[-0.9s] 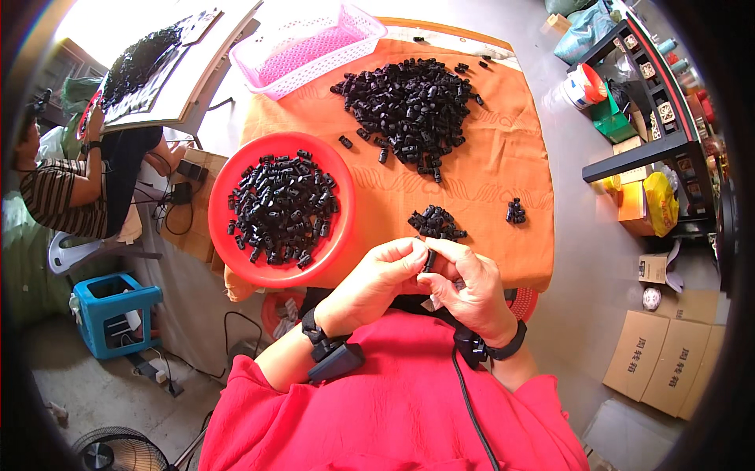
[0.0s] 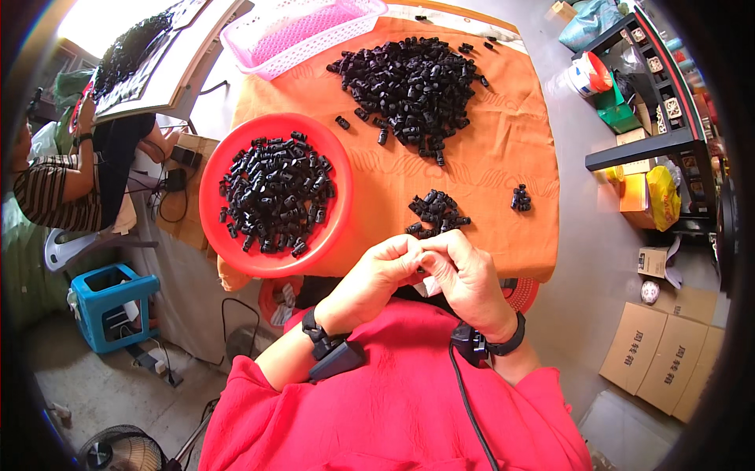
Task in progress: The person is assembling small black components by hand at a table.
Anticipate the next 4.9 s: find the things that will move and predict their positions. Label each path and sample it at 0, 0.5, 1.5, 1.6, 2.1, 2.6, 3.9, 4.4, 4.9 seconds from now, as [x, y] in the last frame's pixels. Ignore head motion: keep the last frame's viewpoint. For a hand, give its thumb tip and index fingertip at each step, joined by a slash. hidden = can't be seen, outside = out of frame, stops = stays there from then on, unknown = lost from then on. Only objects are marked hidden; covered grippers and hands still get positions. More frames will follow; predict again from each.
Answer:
small black plastic component: [425, 256] [422, 258] [423, 262] [423, 262] [421, 263] [426, 234] stops
small black plastic component: [414, 228] [414, 228] [414, 228] [414, 228] [414, 228] hidden [433, 261] [431, 263] [432, 257]
small white plastic packet: [431, 286] [431, 278] [424, 280] [424, 280] [435, 264] [464, 256] [444, 289] [439, 289] [438, 299]
left hand: [419, 252]/[427, 258] [417, 245]/[429, 258] [417, 250]/[424, 263] [417, 250]/[424, 264] [418, 251]/[426, 264] [414, 230]/[412, 233] [424, 257]/[433, 263] [426, 254]/[431, 265] [422, 252]/[425, 259]
right hand: [423, 256]/[424, 251] [433, 245]/[432, 247] [434, 246]/[437, 238] [433, 247]/[436, 239] [450, 235]/[452, 229] [474, 229]/[470, 228] [444, 254]/[442, 253] [444, 255]/[441, 254] [432, 268]/[442, 250]

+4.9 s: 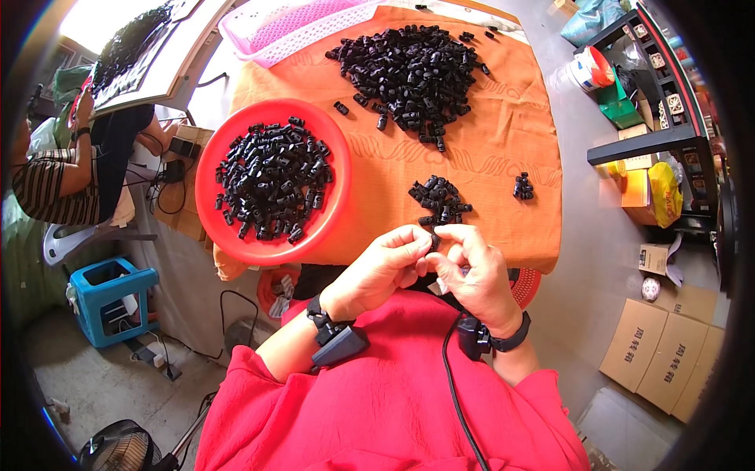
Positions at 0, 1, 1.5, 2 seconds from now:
small white plastic packet: [439, 287] [439, 288] [441, 285] [443, 271]
right hand: [433, 255]/[443, 236] [430, 259]/[438, 229] [435, 251]/[435, 234] [440, 237]/[439, 233]

